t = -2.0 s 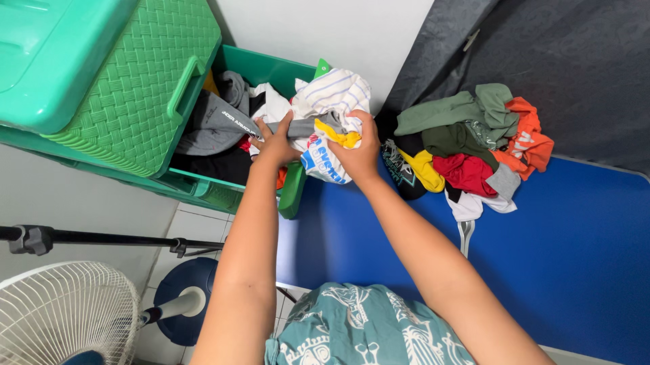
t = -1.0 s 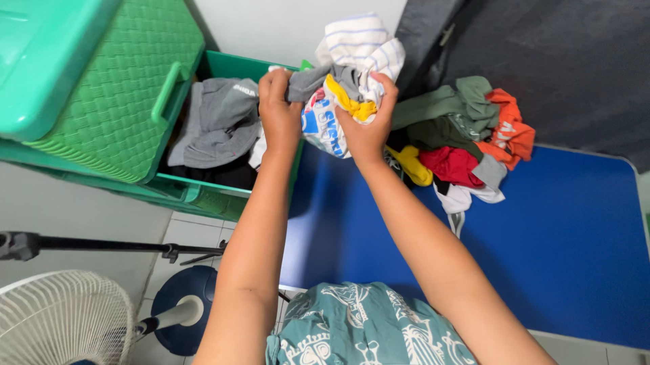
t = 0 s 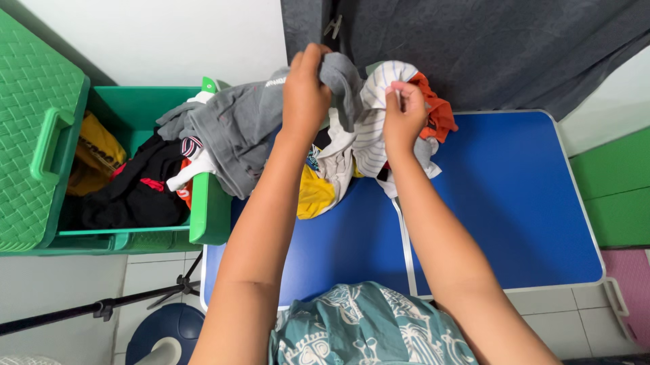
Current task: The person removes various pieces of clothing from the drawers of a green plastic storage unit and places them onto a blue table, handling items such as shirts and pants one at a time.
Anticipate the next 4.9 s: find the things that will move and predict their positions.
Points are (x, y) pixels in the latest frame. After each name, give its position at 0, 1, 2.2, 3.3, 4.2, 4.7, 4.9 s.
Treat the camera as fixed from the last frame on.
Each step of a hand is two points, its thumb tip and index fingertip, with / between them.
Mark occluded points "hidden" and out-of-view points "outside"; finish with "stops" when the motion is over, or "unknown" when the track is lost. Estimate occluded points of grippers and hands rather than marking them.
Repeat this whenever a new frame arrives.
gray garment with white lettering: (254, 117) (322, 95) (356, 105) (391, 79) (386, 95) stops
white striped shirt: (378, 112) (482, 42) (432, 94) stops
light gray shirt with yellow sleeves and blue print: (327, 177) hidden (335, 169) (356, 90) (350, 104) stops
white polo shirt with striped trim: (195, 162) (195, 162) (195, 162) (195, 162) (259, 122) (414, 42) (466, 41)
left hand: (316, 81)/(326, 53) (444, 7)/outside (339, 176)/(333, 163) (281, 130)/(272, 116) (313, 84)/(315, 70) (343, 80)/(347, 58) (342, 93)/(347, 77)
right hand: (387, 91)/(392, 85) (522, 3)/outside (354, 185)/(356, 146) (392, 104)/(374, 71) (316, 135)/(322, 96) (464, 6)/outside (452, 24)/outside

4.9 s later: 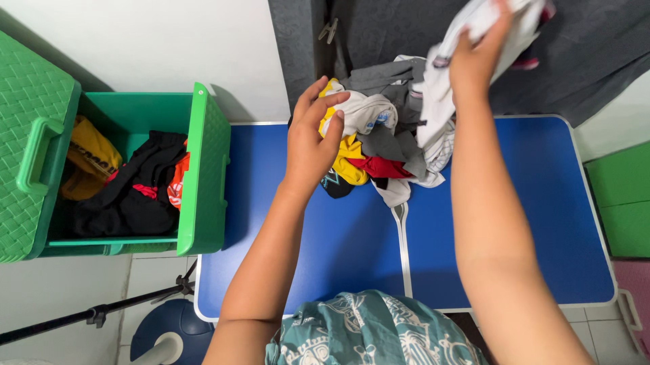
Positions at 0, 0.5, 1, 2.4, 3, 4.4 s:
white polo shirt with striped trim: (477, 51) (461, 96) stops
mustard yellow shirt: (91, 157) (91, 157) (91, 157) (91, 157) (109, 156) (106, 124)
black garment: (150, 164) (150, 164) (150, 164) (150, 164) (150, 164) (210, 141)
red and black shirt: (142, 198) (142, 198) (142, 198) (142, 198) (109, 216) (119, 274)
left hand: (339, 113)/(345, 95) (330, 134)/(331, 117) (261, 155)/(256, 128) (178, 181)/(152, 164) (172, 181)/(160, 169) (198, 182)/(180, 151)
right hand: (463, 32)/outside (390, 105)/(395, 82) (266, 155)/(261, 125) (180, 192)/(170, 166) (182, 193)/(170, 169) (254, 135)/(256, 117)

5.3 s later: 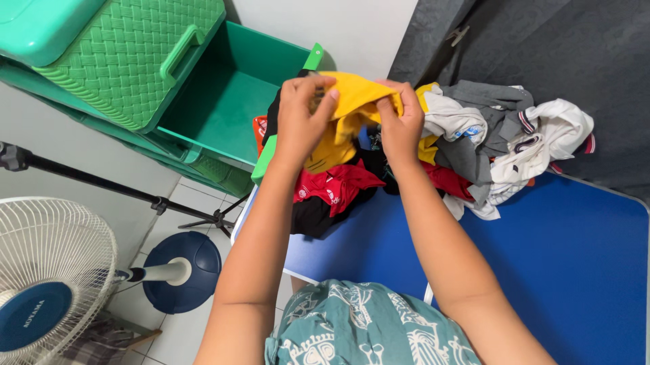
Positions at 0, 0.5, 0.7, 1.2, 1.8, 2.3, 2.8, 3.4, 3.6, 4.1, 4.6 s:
mustard yellow shirt: (343, 112) (366, 148) (362, 144) (334, 166) (338, 135) (350, 148) (364, 154) (367, 159) (366, 143) (360, 152) (369, 180)
left hand: (332, 93)/(327, 80) (357, 135)/(343, 137) (369, 154)/(349, 131) (302, 110)/(313, 117) (349, 124)/(337, 105) (352, 119)/(356, 120) (363, 124)/(368, 124) (358, 124)/(361, 126) (314, 113)/(322, 114) (266, 106)/(278, 100) (320, 102)/(331, 100)
right hand: (380, 93)/(382, 95) (369, 91)/(374, 102) (378, 87)/(378, 95) (329, 160)/(335, 101) (349, 141)/(352, 141) (375, 134)/(380, 127) (387, 131)/(388, 129) (382, 136)/(388, 135) (422, 120)/(428, 123) (470, 115)/(474, 119) (411, 137)/(404, 140)

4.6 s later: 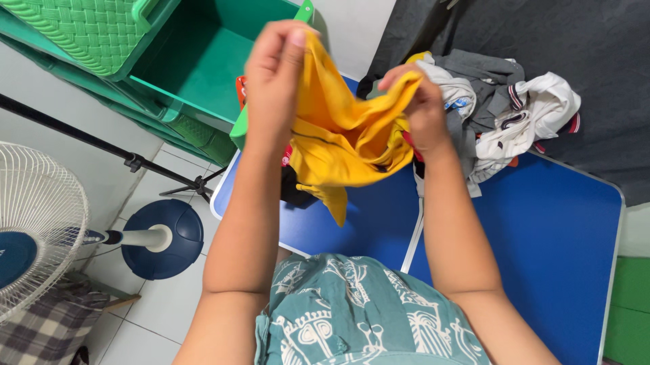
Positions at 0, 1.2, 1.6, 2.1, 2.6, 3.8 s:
mustard yellow shirt: (347, 132) (414, 111) (390, 113) (356, 124) (361, 118) (368, 136)
black garment: (279, 55) (279, 55) (279, 55) (293, 62) (301, 36) (323, 94)
orange shirt with white print: (241, 89) (241, 89) (241, 89) (241, 89) (241, 89) (266, 78)
left hand: (298, 35)/(310, 36) (266, 107)/(263, 103) (290, 112)/(281, 93) (300, 97)/(290, 82) (301, 8)/(313, 13) (273, 100)/(262, 100)
right hand: (394, 89)/(386, 92) (429, 69)/(424, 66) (410, 74)/(409, 70) (369, 91)/(372, 76) (373, 81)/(390, 50) (348, 72)/(346, 72)

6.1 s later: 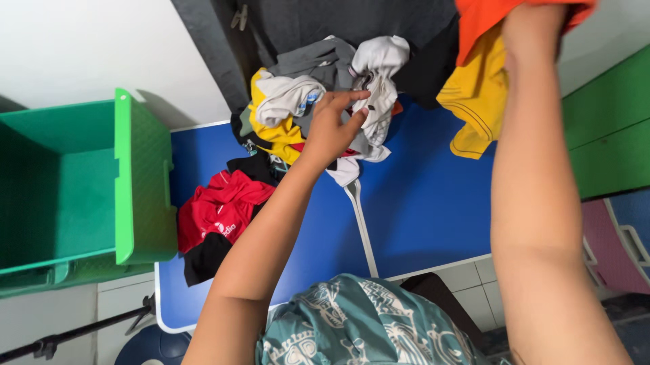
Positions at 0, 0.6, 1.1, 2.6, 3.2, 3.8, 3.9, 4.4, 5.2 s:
green plastic drawer: (86, 188) (86, 188) (86, 188) (86, 188) (86, 188) (81, 174) (80, 175) (58, 175) (16, 171)
mustard yellow shirt: (477, 96) (452, 130) stops
black garment: (432, 66) (404, 131) (404, 131) hidden hidden hidden hidden hidden hidden
red and black shirt: (223, 213) (223, 213) (232, 204) (411, 35) (400, 74) stops
orange shirt with white print: (503, 18) (427, 84) stops
left hand: (366, 112)/(367, 94) (327, 138)/(327, 120) (256, 215)/(235, 192) (392, 34)/(372, 1) (304, 113)/(300, 94) (149, 192)/(149, 173) (148, 198)/(146, 174) (113, 208)/(101, 178) (40, 221)/(27, 196)
right hand: outside (355, 126)/(350, 99) (296, 181)/(284, 156) (440, 36)/(445, 17) (314, 118)/(310, 82) (206, 171)/(185, 136) (198, 175)/(176, 141) (170, 187)/(144, 154) (161, 186)/(133, 155)

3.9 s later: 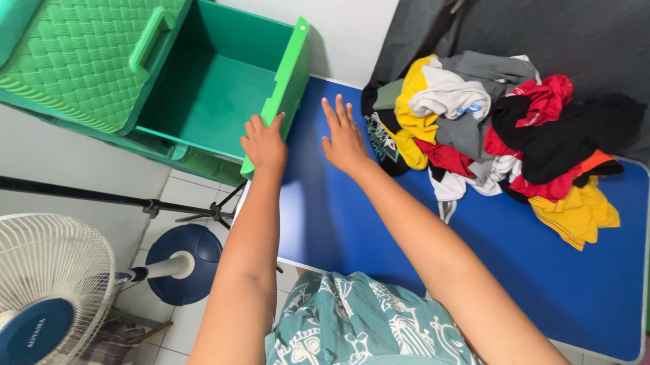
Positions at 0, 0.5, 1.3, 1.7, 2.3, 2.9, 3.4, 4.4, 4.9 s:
green plastic drawer: (225, 89) (209, 81) (180, 59) (170, 157) stops
green plastic drawer: (91, 61) (91, 61) (91, 61) (91, 61) (90, 42) (141, 47) (159, 67) (92, 108) (92, 108)
bunch of green and red patterned clothes: hidden hidden hidden hidden hidden (115, 22) (115, 22) (167, 13) (206, 37)
left hand: (271, 138)/(280, 115) (241, 132)/(246, 102) (180, 114)/(180, 88) (190, 88)/(173, 60) (174, 54)/(150, 55) (261, 78)/(235, 79) (284, 94)/(270, 89) (192, 44)/outside unknown
right hand: (326, 139)/(326, 100) (298, 139)/(294, 99) (289, 134)/(283, 95) (286, 133)/(282, 93) (291, 129)/(287, 90) (304, 135)/(302, 91) (314, 143)/(313, 96) (288, 131)/(271, 80) (262, 133)/(240, 77)

